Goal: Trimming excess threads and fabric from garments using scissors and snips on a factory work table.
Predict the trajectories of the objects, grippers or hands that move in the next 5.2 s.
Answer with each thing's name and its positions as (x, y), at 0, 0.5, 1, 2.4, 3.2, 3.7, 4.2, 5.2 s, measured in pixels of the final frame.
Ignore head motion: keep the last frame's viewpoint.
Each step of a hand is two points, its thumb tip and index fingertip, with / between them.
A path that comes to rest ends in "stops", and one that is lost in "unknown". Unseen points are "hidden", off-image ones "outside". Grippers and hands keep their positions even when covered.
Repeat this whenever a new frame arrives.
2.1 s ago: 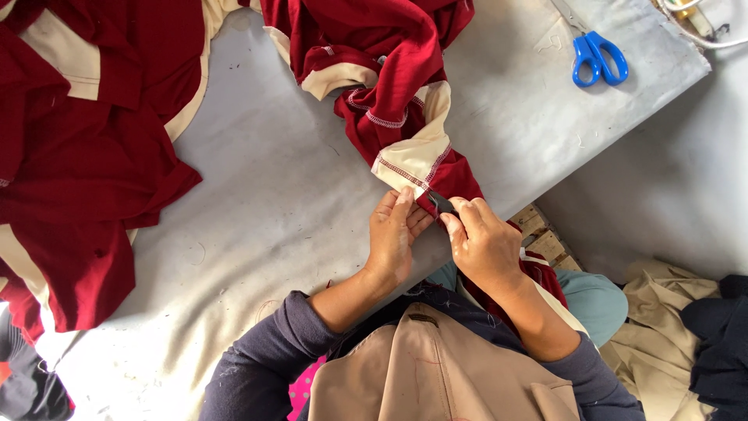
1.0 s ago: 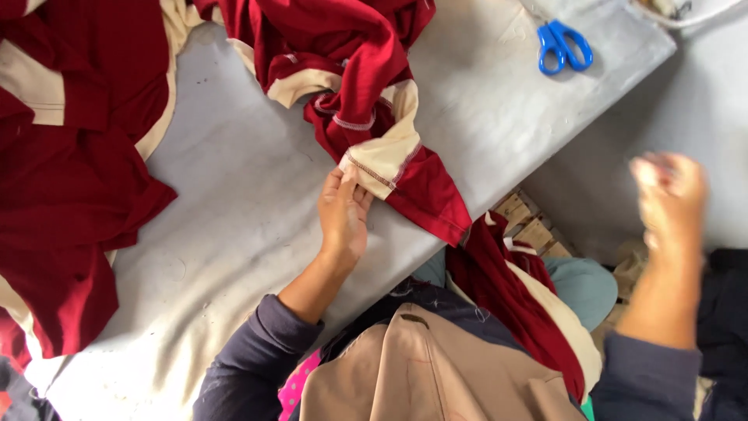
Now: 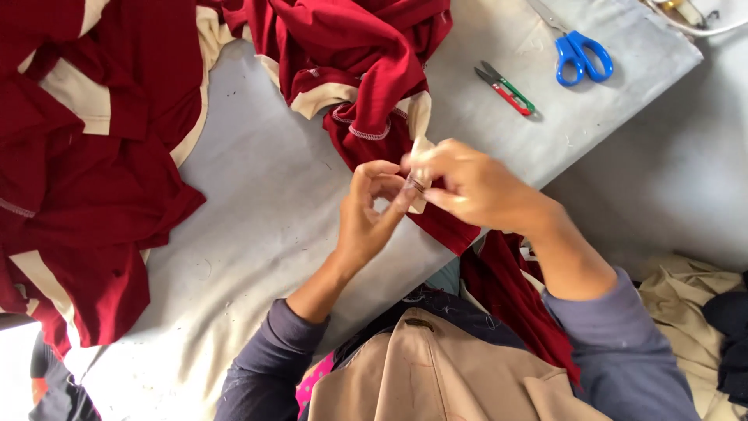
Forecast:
red and cream T-shirt: (368, 88) (359, 76) (387, 15) (445, 52) (463, 74) (454, 71) (458, 61) (470, 84)
left hand: (414, 193)/(395, 166) (449, 233)/(452, 225) (417, 204)/(426, 202) (353, 137)/(349, 137) (337, 170)/(336, 161) (360, 186)/(349, 163) (395, 156)/(383, 152) (373, 126)/(375, 124)
right hand: (423, 188)/(416, 165) (386, 99)/(409, 53) outside (472, 117)/(480, 66) (407, 194)/(406, 188) (413, 189)/(409, 186) (422, 172)/(412, 144) (448, 168)/(449, 147)

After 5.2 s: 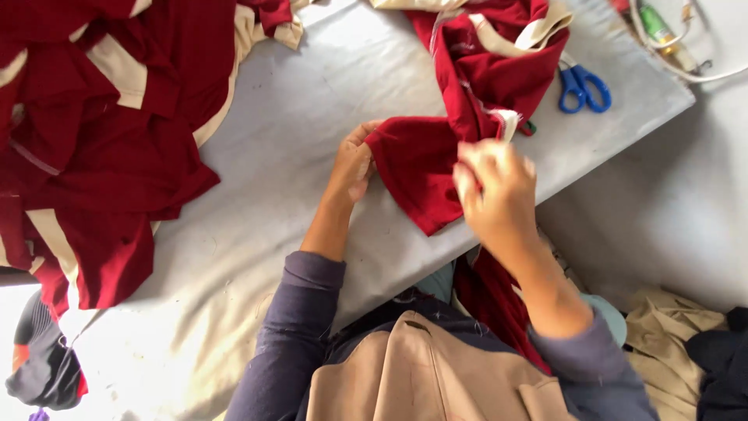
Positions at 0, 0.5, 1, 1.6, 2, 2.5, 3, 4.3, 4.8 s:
blue-handled scissors: (574, 75) (574, 75) (579, 82) (588, 213) (524, 263) (495, 264) (506, 265) (506, 265) (494, 251)
left hand: (386, 129)/(388, 128) (365, 147)/(365, 121) (379, 168)/(386, 177) (403, 173)/(404, 163) (439, 214)/(447, 200) (432, 217)/(432, 213) (442, 231)/(447, 208) (440, 224)/(434, 196) (440, 223)/(434, 192)
right hand: (452, 171)/(455, 152) (529, 117)/(532, 105) (586, 106)/(598, 99) (590, 239)/(568, 232) (509, 300)/(520, 282) (490, 306)/(515, 290) (509, 292)/(533, 284) (517, 302)/(529, 286) (502, 287)/(518, 274)

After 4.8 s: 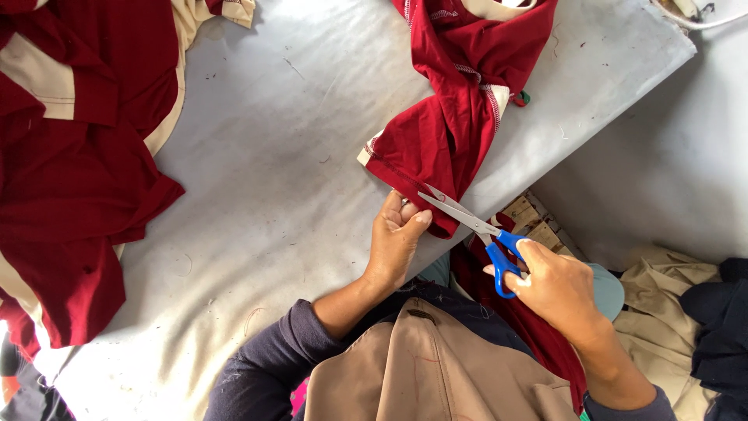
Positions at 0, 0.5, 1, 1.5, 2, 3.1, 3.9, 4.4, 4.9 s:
blue-handled scissors: (492, 237) (483, 230) (490, 227) (468, 215) (477, 217) (476, 209) (475, 207) (487, 171) (662, 93)
left hand: (432, 215)/(422, 180) (425, 210)/(416, 176) (421, 207)/(408, 169) (415, 200)/(398, 158) (407, 193)/(390, 157) (416, 198)/(386, 152) (423, 210)/(395, 161) (422, 210)/(399, 165) (412, 200)/(390, 157)
right hand: (502, 274)/(518, 259) (488, 267)/(510, 251) (503, 263)/(518, 249) (479, 250)/(497, 231) (493, 250)/(504, 237) (492, 240)/(503, 228) (495, 236)/(505, 228) (455, 212)/(473, 191) (604, 135)/(606, 123)

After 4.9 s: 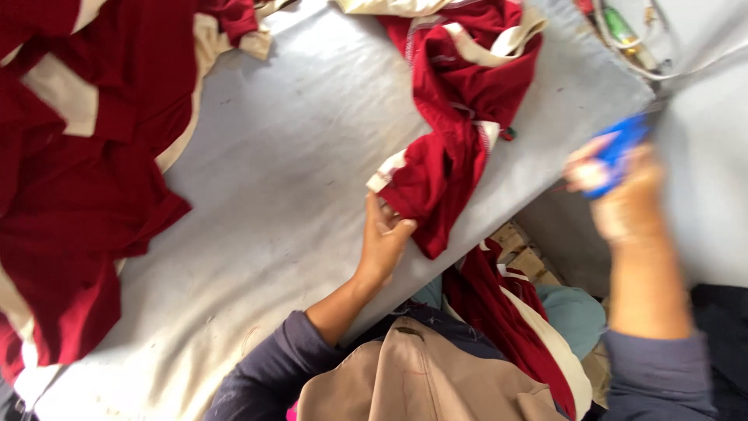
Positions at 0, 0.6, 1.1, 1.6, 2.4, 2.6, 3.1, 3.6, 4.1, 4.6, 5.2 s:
red and cream T-shirt: (462, 111) (463, 99) (425, 75) (420, 73) (408, 152) (392, 158) (363, 151) (413, 59) (420, 101) (422, 103) (404, 106)
red and green thread snips: (507, 133) (507, 133) (507, 133) (520, 108) (559, 52) (574, 29) outside (591, 76) (563, 161) (544, 217) (518, 208)
blue-handled scissors: (629, 134) (588, 83) stops
left hand: (411, 222)/(392, 182) (409, 199)/(403, 183) (303, 160)/(297, 157) (367, 141)/(354, 128) (374, 327)/(324, 335) (351, 340)/(306, 350) (123, 93)/(124, 119) (313, 224)/(326, 208) (418, 233)/(425, 224) (479, 199)/(477, 196) (466, 214)/(460, 210)
right hand: (582, 168)/(584, 157) (591, 99)/(606, 92) (496, 72)/(498, 61) (518, 133)/(525, 132) (452, 121)/(455, 105) (416, 127)/(415, 102) outside (623, 10)/(618, 15) (502, 212)/(496, 204) (503, 214)/(501, 204) (478, 205)/(477, 206)

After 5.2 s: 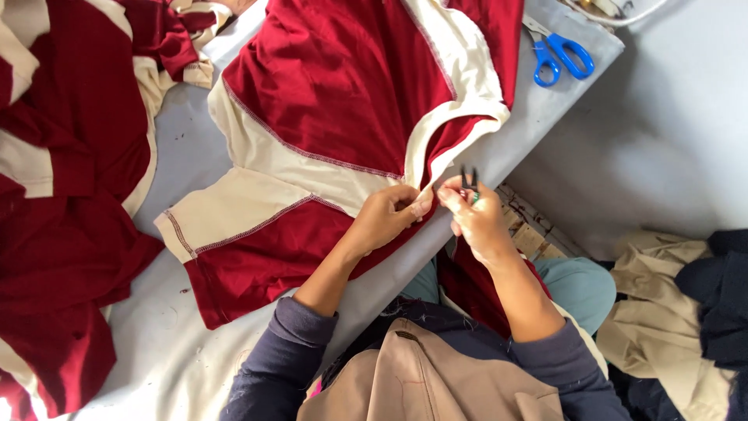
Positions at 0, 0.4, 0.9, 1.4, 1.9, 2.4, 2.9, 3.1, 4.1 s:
red and green thread snips: (471, 189) (476, 193) (478, 202) (468, 197) (440, 204) (438, 205) (444, 209) (479, 191) (445, 188)
left hand: (429, 203)/(425, 199) (423, 195)/(425, 195) (420, 185)/(425, 188) (407, 180)/(414, 186) (406, 180)/(411, 185) (410, 184)/(415, 190) (414, 186)/(419, 194) (418, 191)/(422, 194) (404, 182)/(408, 186)
right hand: (440, 192)/(441, 192) (442, 194)/(441, 196) (444, 204)/(442, 204) (455, 200)/(453, 194) (422, 209)/(435, 197) (424, 207)/(432, 203) (418, 206)/(432, 195) (452, 202)/(462, 205) (417, 186)/(420, 176)

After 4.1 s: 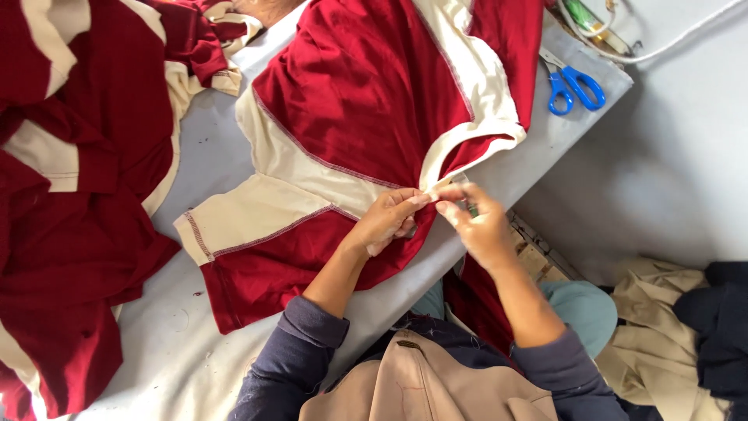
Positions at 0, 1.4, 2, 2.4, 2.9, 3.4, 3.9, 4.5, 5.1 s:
red and green thread snips: (467, 206) (454, 211) (457, 217) (457, 219) (459, 216) (449, 208) (464, 218) (458, 223) (503, 194)
right hand: (440, 202)/(443, 193) (441, 217)/(447, 216) (446, 224)/(451, 223) (445, 225)/(450, 223) (446, 219)/(449, 222) (433, 203)/(434, 204) (457, 221)/(454, 220) (448, 223)/(450, 227) (488, 205)/(491, 206)

